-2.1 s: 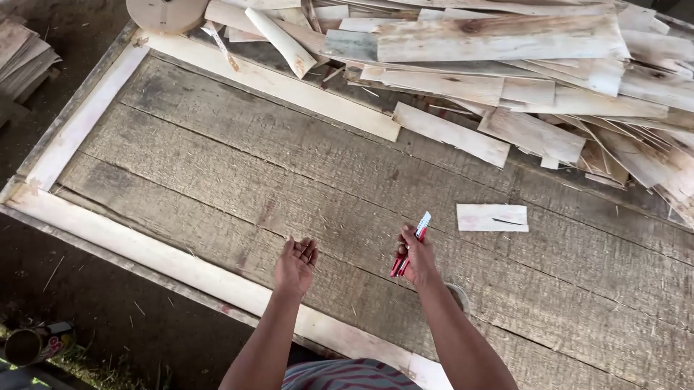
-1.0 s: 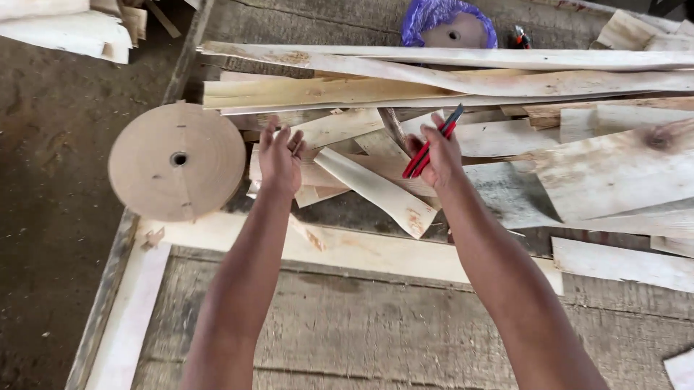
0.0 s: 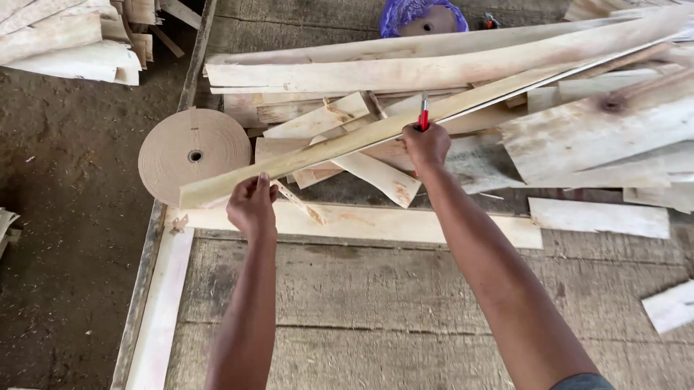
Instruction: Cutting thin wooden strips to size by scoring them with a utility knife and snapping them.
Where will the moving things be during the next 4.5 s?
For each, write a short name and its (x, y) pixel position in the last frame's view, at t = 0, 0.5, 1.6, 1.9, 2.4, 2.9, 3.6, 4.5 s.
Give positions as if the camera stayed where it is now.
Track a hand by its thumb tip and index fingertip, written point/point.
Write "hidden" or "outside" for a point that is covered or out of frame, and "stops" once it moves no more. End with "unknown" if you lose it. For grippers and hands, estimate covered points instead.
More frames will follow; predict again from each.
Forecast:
red utility knife: (424, 117) (454, 224) outside outside (488, 384) outside outside outside
long white veneer strip: (477, 106) (543, 194) (520, 355) (521, 357) (515, 349) (530, 376) (513, 379) (563, 387)
long yellowish veneer strip: (407, 121) (429, 202) outside outside outside outside outside hidden
left hand: (260, 177)/(259, 179) (271, 286)/(258, 278) outside/(301, 382) outside/(377, 358) outside/(379, 354) outside outside/(381, 384) outside/(391, 373)
right hand: (408, 130)/(407, 136) (431, 228)/(433, 226) outside (480, 388)/(488, 371) (471, 388)/(478, 361) outside/(506, 388) outside outside

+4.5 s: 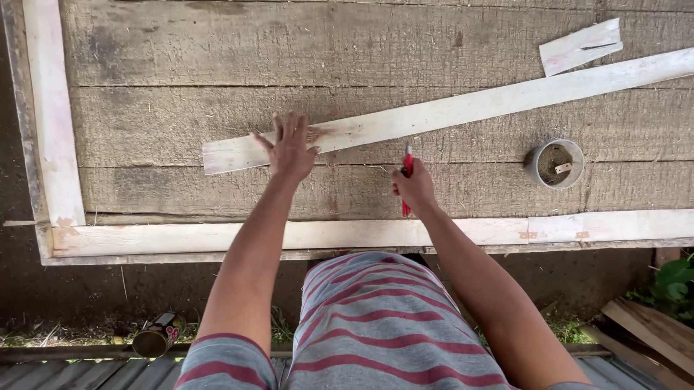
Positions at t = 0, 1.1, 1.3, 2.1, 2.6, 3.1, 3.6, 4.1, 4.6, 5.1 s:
red utility knife: (408, 177) (382, 157) (377, 152) (375, 142) (378, 156) (383, 167) (376, 143) (378, 143) (376, 137) (374, 135)
long white veneer strip: (455, 109) (466, 122) (464, 121) (462, 122) (464, 124) (476, 117) (467, 117) (469, 118) (465, 116) (459, 116)
left hand: (315, 144)/(305, 113) (354, 150)/(347, 122) (362, 153)/(356, 123) (360, 155)/(360, 126) (360, 152)/(360, 126) (363, 151)/(360, 123) (360, 152)/(359, 124) (361, 153)/(360, 124) (358, 151)/(359, 123) (357, 148)/(357, 121)
right hand: (391, 171)/(400, 164) (372, 165)/(384, 161) (366, 160)/(378, 158) (373, 157)/(376, 152) (380, 178)/(381, 166) (377, 183)/(385, 180) (374, 156)/(382, 152) (374, 156)/(382, 153) (373, 152)/(379, 148) (373, 150)/(375, 145)

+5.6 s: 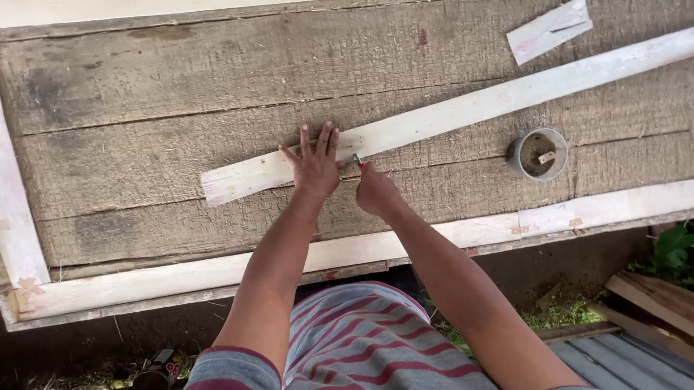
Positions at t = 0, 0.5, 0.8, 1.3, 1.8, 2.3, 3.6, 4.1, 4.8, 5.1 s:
red utility knife: (362, 168) (369, 165) (353, 146) (353, 144) (354, 149) (359, 165) (348, 140) (341, 145) (339, 141) (348, 159)
long white veneer strip: (448, 114) (455, 106) (452, 105) (448, 105) (449, 106) (451, 107) (433, 80) (415, 88) (418, 89) (423, 87)
left hand: (338, 161)/(334, 132) (340, 160)/(333, 130) (339, 162)/(333, 131) (336, 162)/(331, 130) (334, 162)/(331, 131) (337, 160)/(330, 131) (316, 143)/(307, 143) stops
right hand: (364, 187)/(368, 180) (364, 180)/(372, 176) (351, 161)/(359, 154) (352, 161)/(359, 154) (354, 171)/(359, 163) (357, 185)/(362, 177) (343, 157)/(353, 147) (334, 154)/(347, 151) (337, 154)/(346, 151) (347, 171)/(351, 166)

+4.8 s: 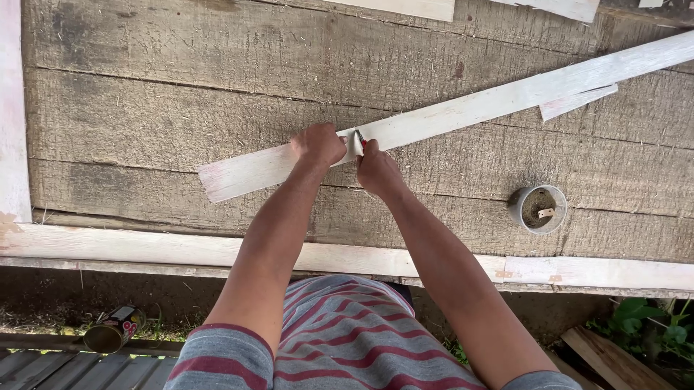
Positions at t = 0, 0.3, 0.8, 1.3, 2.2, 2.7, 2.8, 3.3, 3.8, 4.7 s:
red utility knife: (363, 146) (369, 165) (379, 180) (365, 170) (366, 185) (383, 208) (390, 210) (449, 208) (516, 171) (566, 52)
long white veneer strip: (450, 115) (455, 114) (492, 103) (489, 107) (538, 97) (570, 100) (568, 101) (590, 111) (675, 135) (689, 129)
short white veneer offcut: hidden hidden hidden hidden hidden (273, 170) (270, 157) stops
medium pale veneer piece: (553, 8) (553, 8) (553, 8) (553, 8) (553, 8) (553, 8) (553, 8) (553, 8) (553, 8) outside
left hand: (338, 142)/(330, 139) (341, 142)/(332, 138) (336, 140)/(326, 135) (335, 142)/(324, 137) (336, 143)/(323, 136) (350, 149)/(347, 117) (375, 162)/(369, 120) (400, 169)/(412, 128) (457, 154)/(475, 123) (480, 11)/outside
right hand: (359, 158)/(367, 157) (366, 177)/(370, 172) (370, 191)/(380, 191) (358, 178)/(364, 177) (362, 193)/(366, 192) (370, 205)/(380, 205) (379, 206)/(384, 207) (445, 190)/(443, 193) (520, 151)/(517, 155) (564, 35)/(571, 25)

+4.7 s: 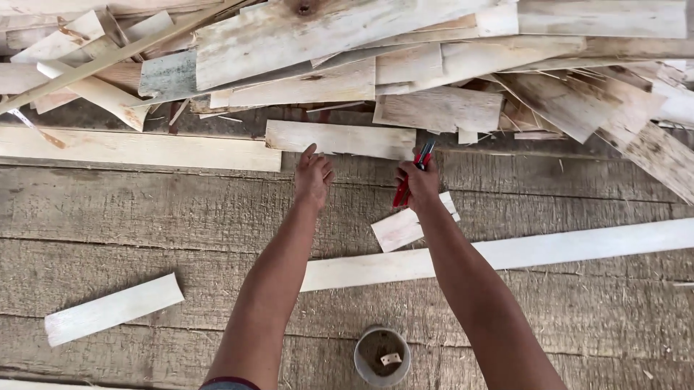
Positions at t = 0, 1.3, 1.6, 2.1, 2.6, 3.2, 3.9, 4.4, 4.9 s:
red utility knife: (413, 175) (451, 217) (464, 207) (487, 141) (485, 237) (468, 256) (458, 253) (463, 244) (469, 228)
long white veneer strip: (510, 252) (510, 252) (510, 252) (510, 252) (505, 231) (516, 225) (514, 223) (517, 215) (525, 202)
small cracked veneer piece: (410, 223) (417, 214) (419, 200) (437, 114) stops
medium pale veneer piece: (340, 140) (339, 104) stops
left hand: (320, 156)/(312, 145) (391, 240)/(385, 213) (383, 203)/(385, 194) (401, 114)/(394, 100) (362, 231)/(352, 209) (299, 232)/(309, 233) (300, 227)/(314, 228) (319, 213)/(325, 218) (333, 190)/(328, 197)
right hand: (401, 164)/(414, 152) (438, 213)/(458, 207) (451, 196)/(461, 197) (483, 125)/(492, 128) (482, 222)/(490, 224) (467, 243)/(474, 248) (457, 239)/(464, 243) (463, 231)/(468, 232) (468, 214)/(475, 217)

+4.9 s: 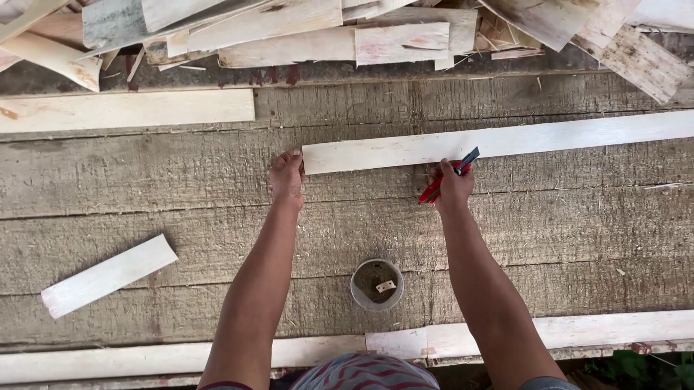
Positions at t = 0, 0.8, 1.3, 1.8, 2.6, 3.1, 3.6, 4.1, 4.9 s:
red utility knife: (449, 177) (453, 140) (461, 137) (459, 133) (431, 139) (443, 140) (481, 138) (518, 140) (534, 158)
long white veneer strip: (501, 141) (528, 88) (542, 81) (546, 79) (512, 83) (556, 81) (640, 80) outside outside
left hand: (298, 151)/(294, 159) (322, 107)/(320, 111) (322, 107)/(322, 111) (316, 101)/(318, 106) (323, 106)/(321, 99) (342, 110)/(340, 104) (404, 104)/(402, 100) (465, 97)/(461, 105) (505, 110)/(497, 126)
right hand: (446, 161)/(454, 164) (447, 128)/(457, 125) (455, 128)/(466, 126) (453, 123)/(466, 120) (424, 131)/(434, 125) (435, 131)/(447, 123) (476, 130)/(496, 118) (515, 132)/(527, 125) (534, 152)/(543, 143)

